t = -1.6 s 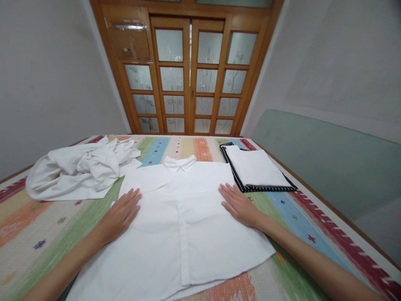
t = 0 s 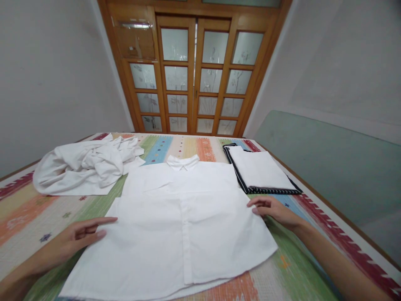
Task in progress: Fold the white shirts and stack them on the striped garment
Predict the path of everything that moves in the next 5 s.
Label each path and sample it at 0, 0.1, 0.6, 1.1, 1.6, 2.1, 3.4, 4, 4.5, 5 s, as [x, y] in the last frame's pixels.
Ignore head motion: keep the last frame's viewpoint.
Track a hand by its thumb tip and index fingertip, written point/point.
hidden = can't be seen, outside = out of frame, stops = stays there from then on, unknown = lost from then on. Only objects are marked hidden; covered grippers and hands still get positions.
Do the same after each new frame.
white collared shirt: [184, 219] [184, 217] [184, 202] [182, 191] [182, 191] [182, 190] [182, 189] [183, 189] [183, 194] [182, 194]
left hand: [105, 228]/[112, 221] [104, 227]/[113, 219] [113, 202]/[115, 198] [125, 178]/[120, 174] [131, 182]/[128, 171] [129, 175]/[130, 169] [126, 194]/[122, 189] [121, 205]/[107, 215] unknown
right hand: [252, 211]/[248, 209] [252, 209]/[248, 206] [248, 191]/[244, 188] [235, 173]/[233, 173] [232, 180]/[227, 170] [231, 171]/[230, 167] [240, 195]/[239, 187] [243, 202]/[251, 208] [247, 205]/[252, 211] [247, 208]/[259, 217]

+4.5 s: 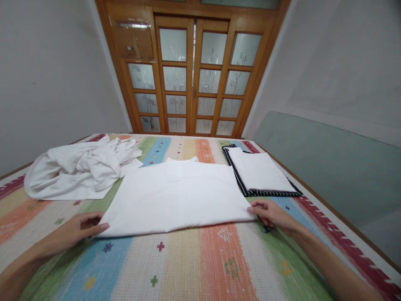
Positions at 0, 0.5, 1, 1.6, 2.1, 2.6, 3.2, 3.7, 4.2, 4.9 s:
right hand: [247, 209]/[252, 214] [247, 212]/[259, 220] [246, 210]/[256, 218] [242, 198]/[244, 201] [229, 173]/[229, 169] [228, 170]/[229, 165] [214, 180]/[214, 173] [192, 221]/[187, 202] [226, 212]/[227, 193] [183, 179]/[184, 171]

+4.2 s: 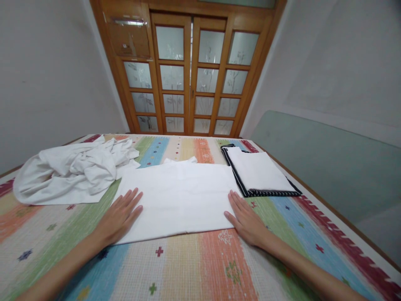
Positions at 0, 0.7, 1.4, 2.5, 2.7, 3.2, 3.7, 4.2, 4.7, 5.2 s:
white collared shirt: [178, 197] [178, 197] [178, 197] [178, 197] [178, 197] [178, 197] [180, 198] [180, 200] [186, 201] [188, 208]
left hand: [140, 209]/[143, 195] [181, 181]/[180, 172] unknown
right hand: [226, 213]/[227, 194] [182, 180]/[182, 172] [211, 171]/[215, 165] [188, 190]/[183, 179] [178, 185]/[177, 176] [174, 171]/[178, 163] [172, 166]/[174, 163] [178, 169]/[177, 161] [197, 172]/[198, 163] [208, 182]/[214, 169]

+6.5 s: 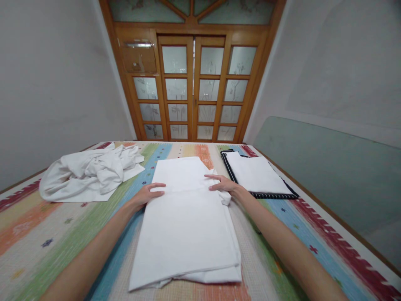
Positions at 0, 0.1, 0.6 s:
left hand: [167, 193]/[165, 187] [166, 193]/[165, 187] [160, 187]/[159, 178]
right hand: [210, 191]/[204, 177] [209, 191]/[204, 180] [212, 179]/[209, 170]

